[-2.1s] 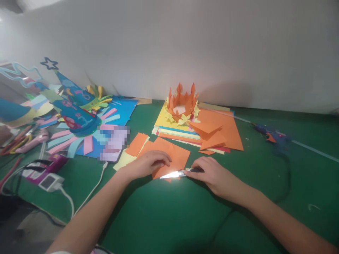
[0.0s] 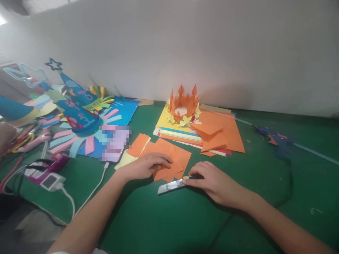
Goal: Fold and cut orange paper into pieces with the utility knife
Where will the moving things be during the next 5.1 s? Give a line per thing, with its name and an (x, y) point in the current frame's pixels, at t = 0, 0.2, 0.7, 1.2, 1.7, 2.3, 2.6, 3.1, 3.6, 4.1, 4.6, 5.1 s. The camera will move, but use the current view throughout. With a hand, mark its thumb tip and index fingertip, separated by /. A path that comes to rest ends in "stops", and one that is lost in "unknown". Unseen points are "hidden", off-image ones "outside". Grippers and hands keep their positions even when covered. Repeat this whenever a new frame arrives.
yellow utility knife: (192, 179) (202, 155) (212, 155) stops
folded orange paper square: (172, 167) (172, 163) (171, 163) (163, 152) (162, 149) (168, 149) (187, 158) (210, 136) (214, 133) stops
orange paper strip: (167, 176) (171, 172) (166, 169) (147, 145) (142, 138) (138, 145) stops
orange paper sheet: (181, 156) (181, 156) (181, 156) (181, 156) (181, 156) (181, 156) (181, 156) (175, 161) (172, 165) (175, 165) (177, 167) (178, 175)
left hand: (164, 165)/(173, 170) (168, 177)/(172, 167) (165, 176)/(172, 164) (141, 146)/(147, 145) (154, 146)/(152, 139) (161, 150)/(160, 144) (178, 170)/(178, 161) (171, 164)/(167, 146) (169, 171)/(165, 143) (173, 171)/(169, 144) (171, 165)/(171, 143) (161, 152)/(163, 146)
right hand: (198, 180)/(181, 180) (207, 160)/(196, 153) (188, 177)/(178, 168) (186, 185)/(175, 174) (187, 184)/(176, 174) (189, 180)/(179, 163) (199, 168)/(186, 160) (214, 150)/(222, 129) (197, 163)/(191, 155) (191, 169)/(187, 155) (193, 161)/(190, 153) (184, 131)/(177, 108)

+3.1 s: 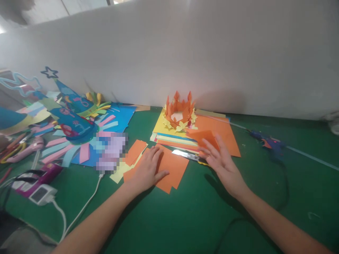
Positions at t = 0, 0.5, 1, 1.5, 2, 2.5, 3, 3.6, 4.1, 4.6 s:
orange paper sheet: (172, 168) (170, 173) (172, 172) (174, 175) (175, 183) (176, 172) (168, 176) (169, 171) (174, 177) (175, 176)
left hand: (169, 171)/(164, 152) (166, 178)/(162, 150) (170, 178)/(166, 150) (168, 172)/(168, 150) (157, 159)/(160, 153) (157, 156)/(154, 149) (155, 150)/(151, 150) (162, 155)/(159, 158) (169, 163)/(163, 166) (169, 166)/(163, 163)
right hand: (210, 156)/(217, 135) (195, 170)/(188, 161) (189, 176)/(184, 162) (191, 168)/(187, 159) (180, 138)/(172, 116) (179, 159)/(174, 156) (174, 179)/(163, 164) (174, 162)/(169, 166) (172, 163)/(168, 161) (172, 165)/(169, 163)

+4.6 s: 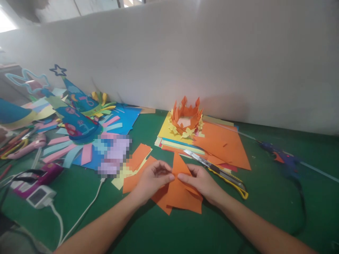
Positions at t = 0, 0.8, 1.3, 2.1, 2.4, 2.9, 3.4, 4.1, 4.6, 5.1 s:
orange paper sheet: (183, 188) (184, 188) (185, 192) (185, 194) (183, 196) (184, 197) (185, 198) (186, 205) (185, 207) (186, 211)
left hand: (176, 176)/(168, 172) (170, 161)/(167, 161) (177, 169)/(171, 169) (177, 172)/(173, 169) (177, 172)/(177, 164) (177, 173)/(178, 163) (178, 176)/(179, 163) (181, 183)/(184, 169) (180, 185)/(176, 187) (177, 192)/(187, 190)
right hand: (179, 175)/(175, 172) (179, 175)/(177, 171) (176, 174)/(178, 179) (177, 173)/(186, 178) (176, 174)/(186, 179) (179, 175)/(184, 179) (178, 176)/(183, 179) (182, 165)/(187, 175) (181, 168)/(184, 173) (180, 171)/(180, 174)

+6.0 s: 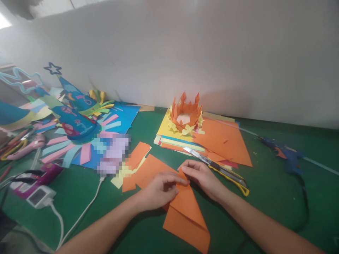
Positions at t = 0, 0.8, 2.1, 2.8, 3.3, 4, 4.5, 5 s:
orange paper sheet: (186, 209) (173, 183) (168, 178) (174, 179) (176, 180) (176, 182) (180, 193) (179, 181)
left hand: (177, 191)/(189, 186) (162, 174)/(171, 165) (160, 171)/(167, 163) (160, 170)/(168, 164) (160, 171)/(160, 158) (160, 171)/(163, 165) (176, 176)/(178, 179) (155, 161)/(157, 165)
right hand: (181, 166)/(181, 172) (178, 175)/(175, 157) (176, 182)/(169, 177) (199, 190)/(189, 188) (199, 185)/(192, 186) (185, 175)/(183, 174) (187, 180)/(189, 188) (197, 175)/(201, 181)

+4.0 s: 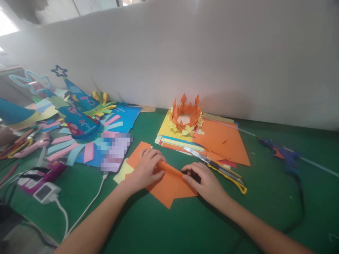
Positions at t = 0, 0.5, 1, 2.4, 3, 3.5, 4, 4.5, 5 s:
orange paper sheet: (176, 180) (180, 190) (179, 179) (172, 183) (169, 183) (167, 178) stops
left hand: (161, 170)/(164, 164) (176, 174)/(178, 177) (156, 160)/(158, 163) (160, 163)/(167, 167) (169, 173)/(169, 170) (166, 167)/(169, 170) (164, 176)/(170, 177) (164, 174)/(175, 175) (164, 175)/(173, 175)
right hand: (185, 173)/(183, 172) (187, 177)/(188, 186) (196, 172)/(200, 178) (188, 186)/(179, 189) (182, 190)/(179, 191) (174, 177)/(180, 179) (179, 173)/(177, 169) (180, 171)/(175, 173) (183, 185)/(172, 184)

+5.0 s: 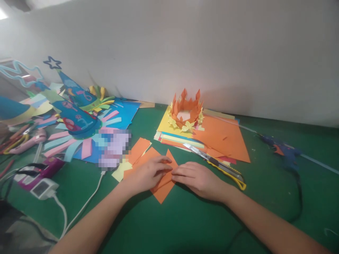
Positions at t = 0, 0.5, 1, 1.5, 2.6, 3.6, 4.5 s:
left hand: (163, 171)/(172, 172) (165, 172)/(173, 172) (166, 173)/(172, 171) (162, 174)/(173, 172) (162, 181)/(173, 173) stops
right hand: (182, 181)/(171, 180) (180, 184)/(169, 181) (180, 184)/(169, 180) (180, 183)/(169, 180) (182, 185)/(173, 183) (181, 188)/(172, 186) (189, 183)/(177, 174)

